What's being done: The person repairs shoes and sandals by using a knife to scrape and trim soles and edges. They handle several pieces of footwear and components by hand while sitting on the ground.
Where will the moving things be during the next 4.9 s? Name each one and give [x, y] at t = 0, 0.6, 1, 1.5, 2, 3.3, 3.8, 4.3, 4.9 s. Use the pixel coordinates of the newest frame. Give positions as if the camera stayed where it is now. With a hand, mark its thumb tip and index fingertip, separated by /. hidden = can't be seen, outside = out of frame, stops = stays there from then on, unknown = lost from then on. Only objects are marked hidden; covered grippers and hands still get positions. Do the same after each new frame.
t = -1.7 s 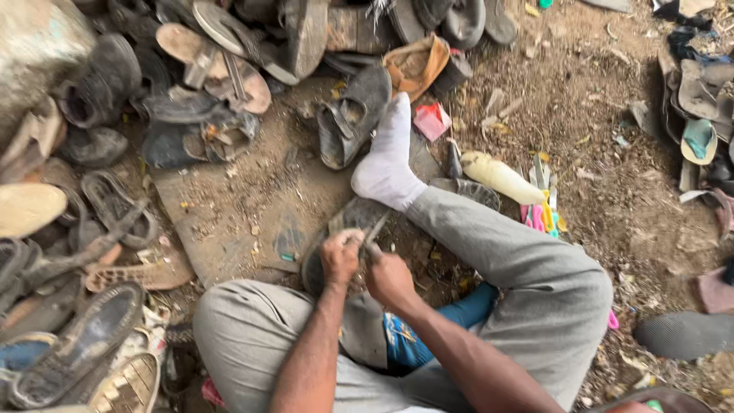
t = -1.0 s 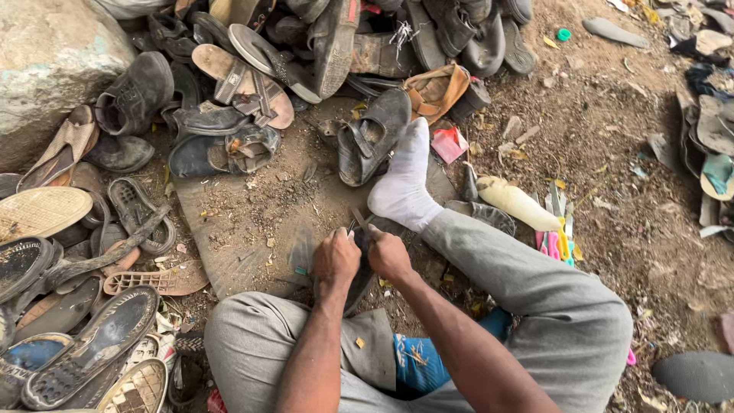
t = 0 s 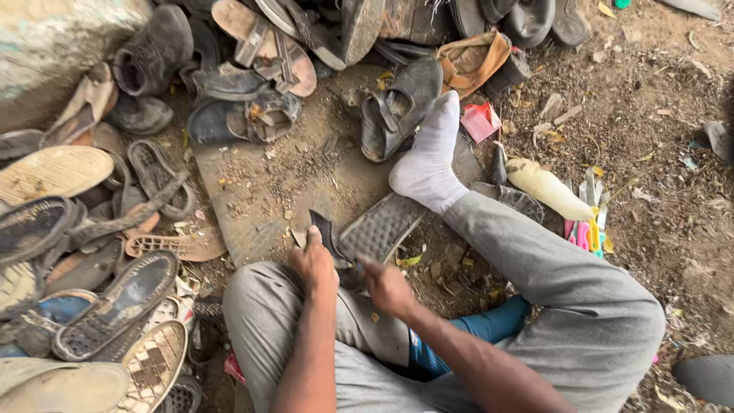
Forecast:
blue-handled knife: [362, 264] [366, 275] [366, 285] [377, 274] hidden [392, 221] [393, 210] [401, 230] [377, 218]
black shoe upper scrap: [326, 237] [316, 250] [312, 259] [268, 258] hidden hidden hidden hidden hidden
black strap shoe (its sole): [243, 119] [243, 119] [243, 119] [243, 119] [243, 119] [239, 100] [340, 197] [349, 216] [359, 206]
left hand: [311, 226]/[316, 232] [304, 243]/[313, 251] [297, 253]/[306, 256] [244, 261]/[249, 260] [456, 236]/[430, 199] [296, 107]/[287, 123] [321, 237]/[313, 223] [356, 228]/[349, 218] [359, 217]/[355, 215]
right hand: [368, 271]/[359, 253] [377, 294]/[367, 270] [381, 308]/[371, 280] [389, 295]/[383, 282] [428, 251]/[431, 237] [395, 229]/[397, 215] [397, 223]/[399, 208] [406, 250]/[406, 232] [387, 233]/[378, 213]

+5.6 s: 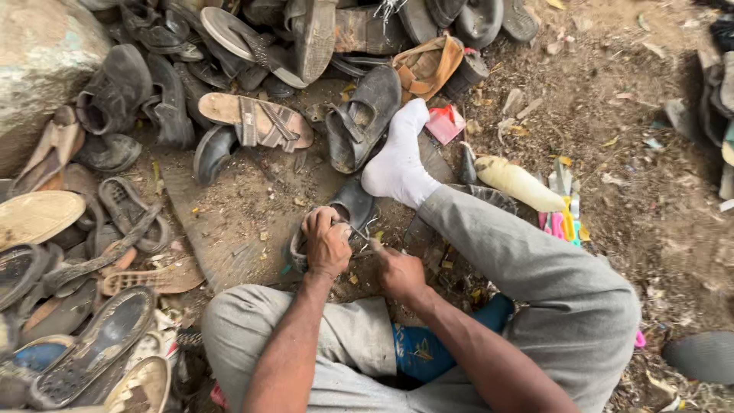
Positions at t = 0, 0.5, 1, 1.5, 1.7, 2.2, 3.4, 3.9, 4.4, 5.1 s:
blue-handled knife: [369, 241] [365, 255] [354, 284] [356, 279] [366, 276] [387, 257] [401, 285] [398, 274] [401, 287] [389, 256]
black strap shoe (its sole): [342, 216] [344, 218] [345, 221] [360, 230] [363, 236] [367, 233] [383, 224] [399, 219] [403, 209] [396, 217]
left hand: [347, 230]/[345, 229] [346, 230]/[344, 232] [346, 231]/[343, 232] [347, 242]/[335, 235] [346, 260]/[327, 259] [366, 242]/[357, 249] [390, 231]/[390, 244] [395, 259]/[391, 247] [404, 247]/[400, 246] [387, 250]/[389, 238]
right hand: [385, 258]/[371, 236] [373, 265]/[369, 252] [362, 286]/[354, 274] [360, 287]/[358, 274] [371, 284]/[363, 281] [391, 264]/[384, 251] [401, 283]/[404, 272] [396, 282]/[400, 273] [397, 287]/[400, 283] [389, 259]/[394, 250]

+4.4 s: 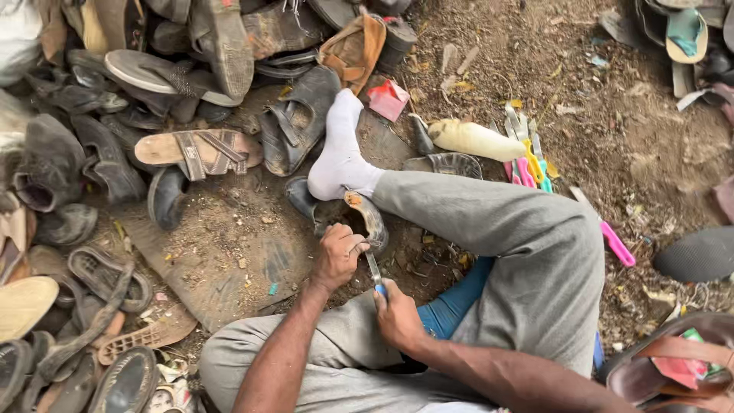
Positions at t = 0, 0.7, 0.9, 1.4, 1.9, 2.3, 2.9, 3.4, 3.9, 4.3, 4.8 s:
blue-handled knife: [377, 282] [362, 256] [372, 261] [357, 237] [346, 253] [355, 245] [344, 233] [354, 258] [353, 283] [351, 301] [372, 308]
black strap shoe (its sole): [335, 213] [330, 217] [336, 226] [311, 248] [309, 245] [315, 228] [329, 242] [325, 245] [319, 246] [324, 248] [332, 240]
left hand: [367, 245]/[363, 244] [351, 252]/[350, 240] [345, 253]/[342, 258] [340, 237]/[334, 245] [334, 233]/[330, 241] [325, 215]/[323, 222] [320, 222]/[315, 220] [311, 223]/[311, 220] [308, 227]/[308, 222] [304, 227]/[303, 223] [362, 254]/[319, 223]
right hand: [374, 284]/[376, 279] [361, 258]/[366, 248] [366, 259]/[370, 255] [355, 244]/[355, 241] [348, 265]/[346, 256] [354, 256]/[353, 248] [351, 241]/[346, 239] [357, 270]/[359, 267] [353, 292]/[354, 291] [348, 310]/[353, 305] [368, 317]/[373, 314]

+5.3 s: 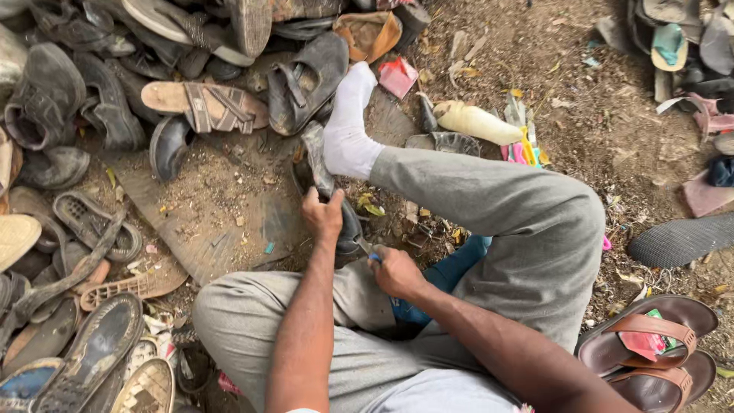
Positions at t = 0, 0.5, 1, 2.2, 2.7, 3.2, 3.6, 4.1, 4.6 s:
blue-handled knife: [372, 254] [358, 271] [354, 278] [354, 228] [339, 203] [354, 223] [362, 245] [376, 219] [363, 210]
black strap shoe (its sole): [333, 206] [326, 215] [329, 188] [329, 188] [329, 188] [329, 188] [329, 188] [329, 188] hidden
black leather shoe upper: hidden hidden [296, 208] [296, 214] [291, 212] [289, 228] [274, 260] [313, 177] [327, 180]
left hand: [343, 191]/[326, 192] [317, 190]/[314, 186] [289, 200]/[300, 193] [307, 217]/[309, 232] [310, 227]/[311, 249] [318, 245]/[324, 264] [298, 268]/[302, 269] [336, 211]/[315, 199] [347, 213]/[319, 190]
right hand: [373, 261]/[375, 260] [354, 278]/[356, 273] [357, 286]/[358, 284] [362, 236]/[356, 217] [345, 220]/[338, 210] [365, 235]/[352, 222] [382, 249]/[369, 241] [383, 221]/[377, 214] [373, 214]/[361, 205]

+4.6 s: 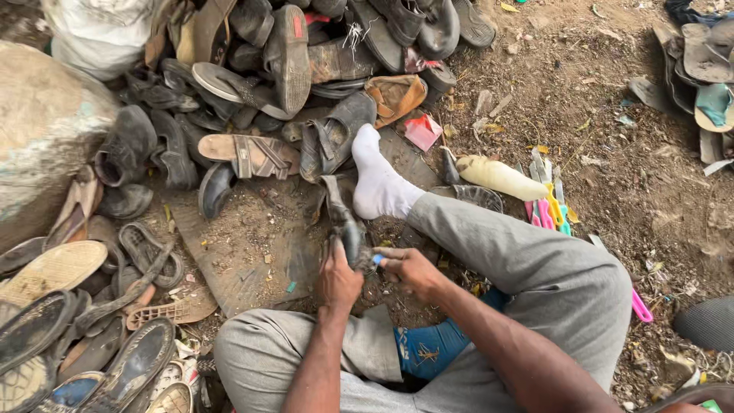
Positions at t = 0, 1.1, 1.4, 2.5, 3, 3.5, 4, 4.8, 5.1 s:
blue-handled knife: [376, 259] [382, 255] [393, 240] [376, 232] [383, 238] [379, 249] [382, 256] [380, 260] [380, 274]
black strap shoe (its sole): hidden [345, 223] [271, 254] hidden hidden hidden hidden hidden hidden
tan strappy sandal: [249, 154] [249, 154] [249, 154] [302, 239] [330, 262] [347, 261] stops
left hand: [361, 260]/[337, 236] [353, 257]/[351, 267] [278, 294]/[279, 294] [290, 228]/[287, 219] [356, 257]/[341, 232] [353, 238]/[349, 242] [349, 240]/[349, 241] [346, 237]/[346, 238] [312, 229]/[313, 233]
right hand: [385, 264]/[376, 253] [391, 265]/[383, 251] [398, 252]/[394, 235] [381, 243]/[377, 225] [389, 253]/[386, 235] [386, 257]/[379, 241] [391, 263]/[380, 244] [387, 266]/[380, 252] [386, 285]/[383, 277]

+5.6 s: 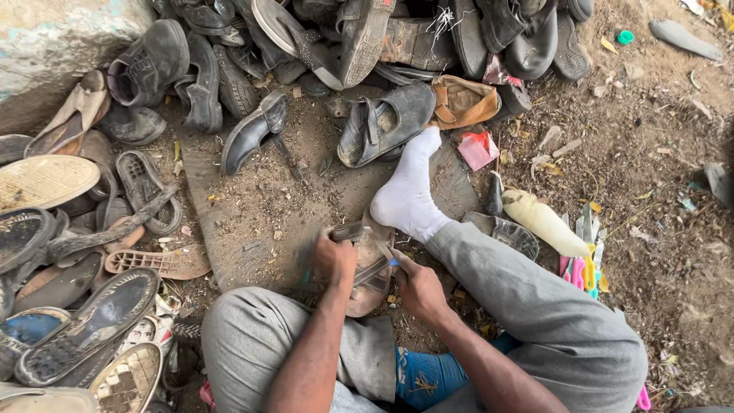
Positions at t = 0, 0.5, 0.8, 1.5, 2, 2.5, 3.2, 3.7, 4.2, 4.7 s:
blue-handled knife: [391, 259] [372, 232] [363, 230] [416, 253] [396, 263] [407, 282] [398, 279] [405, 272] [396, 292] [393, 297]
tan strappy sandal: [369, 266] [358, 252] [358, 253] [368, 252] [369, 257] [360, 251] [362, 251] [361, 256] [369, 256] [367, 253]
brown sandal strap piece: hidden hidden [339, 241] [338, 212] [342, 217] stops
left hand: [346, 235]/[341, 235] [341, 220]/[336, 219] [342, 222]/[339, 220] [355, 237]/[342, 241] [387, 269]/[377, 267] [369, 260]/[372, 264] [362, 255]/[361, 253] [363, 266]/[361, 252] [372, 286]/[376, 282] [372, 272]/[373, 273]
right hand: [394, 268]/[393, 247] [371, 244]/[366, 231] [366, 246]/[363, 232] [417, 265]/[416, 246] [403, 276]/[399, 259] [416, 291]/[406, 276] [400, 298]/[393, 271] [410, 286]/[408, 268] [401, 299]/[396, 280] [399, 308]/[395, 292]

